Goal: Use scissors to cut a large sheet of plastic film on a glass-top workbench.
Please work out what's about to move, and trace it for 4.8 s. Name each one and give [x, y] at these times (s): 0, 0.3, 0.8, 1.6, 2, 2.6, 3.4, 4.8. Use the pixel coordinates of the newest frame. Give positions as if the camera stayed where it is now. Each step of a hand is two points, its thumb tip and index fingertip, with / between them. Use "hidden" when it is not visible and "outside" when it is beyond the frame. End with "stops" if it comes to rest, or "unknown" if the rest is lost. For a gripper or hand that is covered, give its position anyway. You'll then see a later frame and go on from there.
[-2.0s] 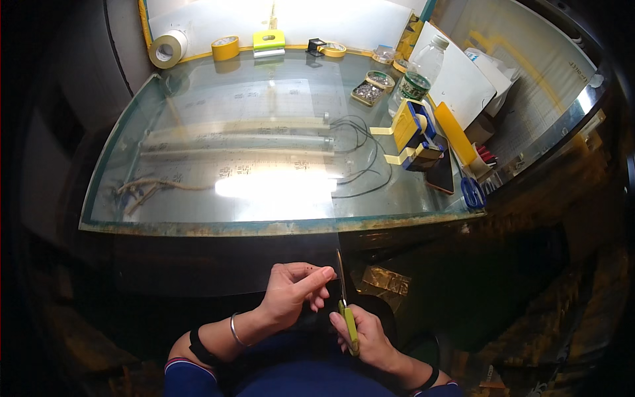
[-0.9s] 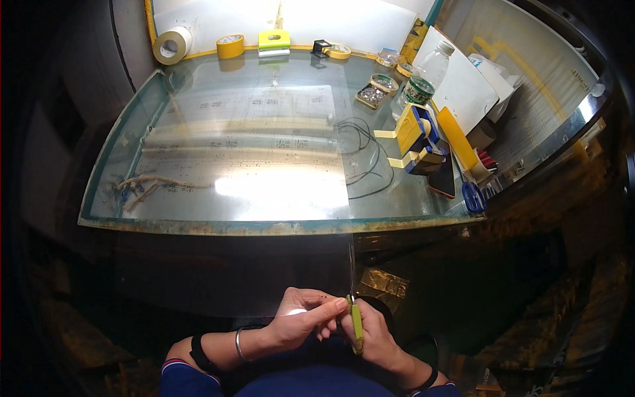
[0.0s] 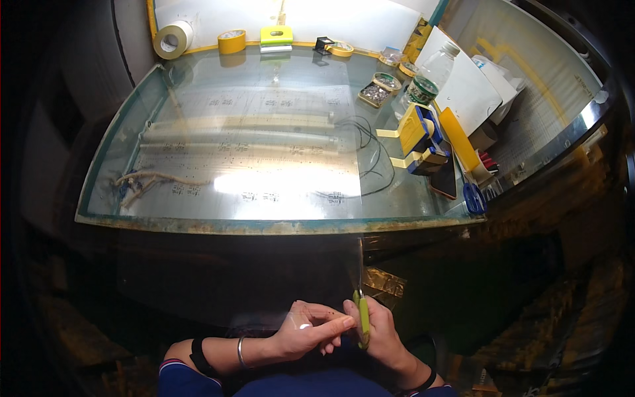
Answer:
green-handled scissors: [362, 297] [365, 292] [371, 282] [386, 269] [395, 255] [401, 235] [428, 215] [464, 171]
large clear plastic film sheet: [248, 208] [250, 210] [254, 214] [266, 217] [276, 217] [278, 218] [284, 217] [293, 213]
left hand: [348, 321]/[349, 330] [352, 328]/[354, 335] [356, 341]/[355, 347] [359, 356]/[358, 358] [357, 359]/[356, 362] [352, 360]/[352, 361] [349, 360]/[347, 359] [348, 360]/[345, 359]
right hand: [345, 305]/[353, 317] [349, 298]/[356, 312] [355, 288]/[358, 301] [370, 274]/[369, 287] [377, 259]/[377, 276] [387, 237]/[384, 253] [414, 216]/[407, 234] [451, 169]/[444, 195]

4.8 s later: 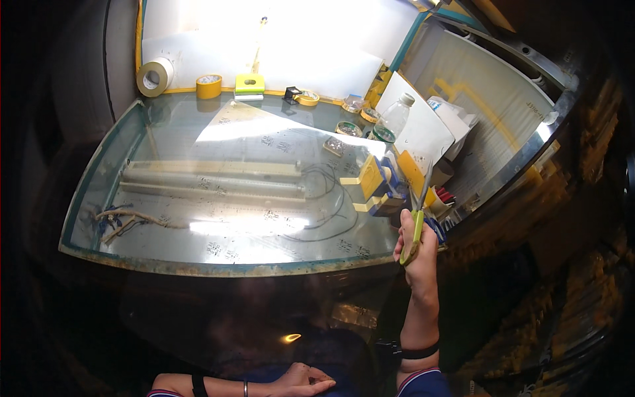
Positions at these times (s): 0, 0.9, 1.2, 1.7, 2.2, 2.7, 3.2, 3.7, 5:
green-handled scissors: [419, 210] [394, 235] [293, 235] [279, 293] [322, 275] [309, 327] [313, 324] [329, 274] [334, 307]
large clear plastic film sheet: [273, 256] [214, 228] [175, 254] [194, 180] [227, 219] [211, 227] [214, 230] [218, 200] [213, 221]
left hand: [334, 384]/[330, 384] [269, 338]/[278, 345] [209, 349]/[225, 345] [241, 48]/[242, 66] [300, 339]/[305, 330] [280, 288]/[289, 293] [287, 297]/[292, 298] [175, 320]/[180, 325] [242, 289]/[251, 286]
right hand: [407, 211]/[402, 232] [362, 248]/[374, 242] [288, 244]/[301, 233] [256, 313]/[264, 309] [302, 287]/[300, 291] [299, 336]/[295, 342] [302, 331]/[297, 339] [297, 294]/[305, 293] [322, 316]/[312, 317]

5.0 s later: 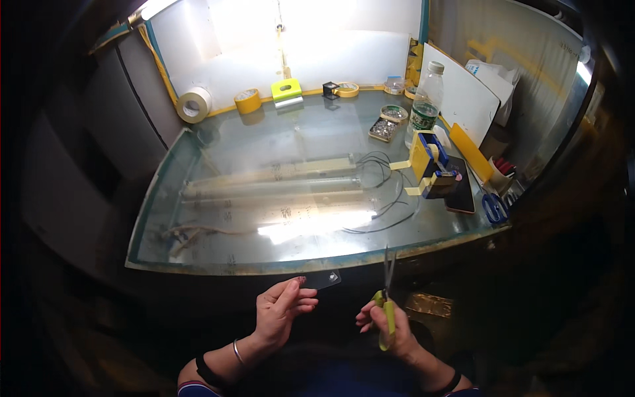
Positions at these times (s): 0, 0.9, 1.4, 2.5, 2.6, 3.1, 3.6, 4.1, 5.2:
large clear plastic film sheet: [263, 223] [288, 216] [283, 213] [260, 215] [261, 215] [254, 218] [270, 211] [287, 209] [287, 212]
left hand: [293, 284]/[304, 281] [375, 279]/[380, 284] [369, 280]/[374, 288] [294, 292]/[298, 301] [282, 297]/[285, 305] [184, 287]/[193, 294] [338, 265]/[356, 277] [370, 283]/[375, 287] [370, 288]/[373, 295]
right hand: [372, 308]/[365, 310] [377, 305]/[361, 311] [371, 310]/[359, 311] [381, 303]/[371, 312] [385, 301]/[373, 311] [372, 300]/[360, 312] [367, 317]/[357, 317] [369, 308]/[355, 306] [370, 316]/[357, 320]

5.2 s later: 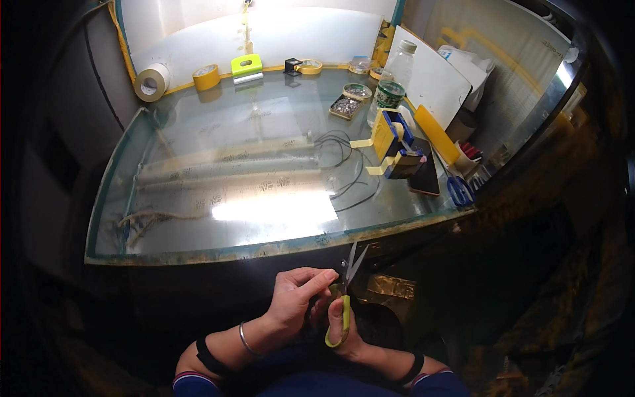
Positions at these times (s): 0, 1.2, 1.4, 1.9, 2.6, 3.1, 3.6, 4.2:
green-handled scissors: [345, 293] [343, 309] [345, 303] [346, 305] [363, 286] [352, 283] [346, 277] [349, 294]
large clear plastic film sheet: [238, 194] [229, 195] [232, 201] [231, 203] [210, 193] [195, 185] [211, 196] [194, 192]
left hand: [330, 274]/[334, 281] [318, 277]/[323, 283] [323, 290]/[327, 297] [324, 294]/[328, 302] unknown
right hand: [332, 304]/[318, 308] [327, 318]/[332, 330] [329, 312]/[331, 321] [330, 314]/[333, 324] [348, 292]/[337, 300] [336, 289]/[326, 297] [334, 282]/[322, 293] [334, 300]/[324, 307]

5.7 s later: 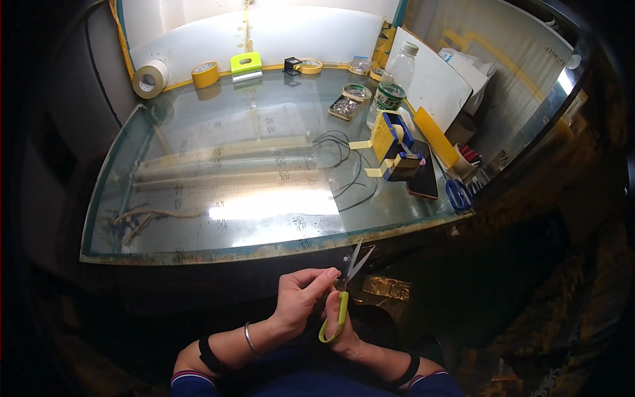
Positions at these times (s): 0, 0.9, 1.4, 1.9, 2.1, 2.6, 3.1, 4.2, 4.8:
green-handled scissors: [343, 290] [357, 299] [338, 304] [338, 305] [338, 306] [339, 306] [343, 306] [355, 301] [358, 296]
large clear plastic film sheet: [238, 194] [225, 197] [229, 204] [230, 203] [231, 204] [231, 206] [234, 215] [244, 224] [247, 230]
left hand: [332, 272]/[338, 277] [298, 282]/[304, 287] [310, 276]/[317, 284] [314, 280]/[318, 288] [315, 282]/[319, 289] [319, 285]/[322, 292] [326, 297]/[331, 305] [341, 317]/[342, 326] [345, 331]/[346, 339]
right hand: [332, 294]/[315, 296] [342, 308]/[339, 321] [322, 313]/[323, 323] [322, 314]/[326, 326] [322, 314]/[328, 327] [323, 316]/[334, 328] [329, 314]/[339, 323] [340, 310]/[345, 317] [344, 305]/[348, 314]

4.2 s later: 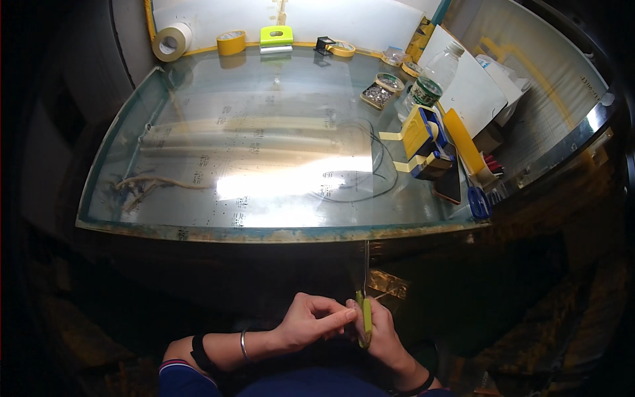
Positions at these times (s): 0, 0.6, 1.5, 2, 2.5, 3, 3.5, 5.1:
green-handled scissors: [365, 298] [370, 293] [372, 289] [376, 287] [379, 282] [386, 273] [396, 261] [432, 232]
large clear plastic film sheet: [263, 203] [267, 211] [268, 219] [271, 222] [273, 224] [275, 227] [280, 233] [291, 227]
left hand: [352, 314]/[351, 323] [354, 329]/[352, 336] [353, 344]/[352, 350] [354, 353]/[352, 358] [353, 360]/[351, 364] [354, 364]/[351, 367] [353, 365]/[351, 368] [352, 366]/[345, 370]
right hand: [350, 306]/[353, 313] [355, 300]/[357, 310] [355, 295]/[359, 309] [359, 292]/[364, 308] [363, 287]/[364, 299] [371, 276]/[370, 289] [380, 264]/[378, 278] [417, 230]/[413, 245]

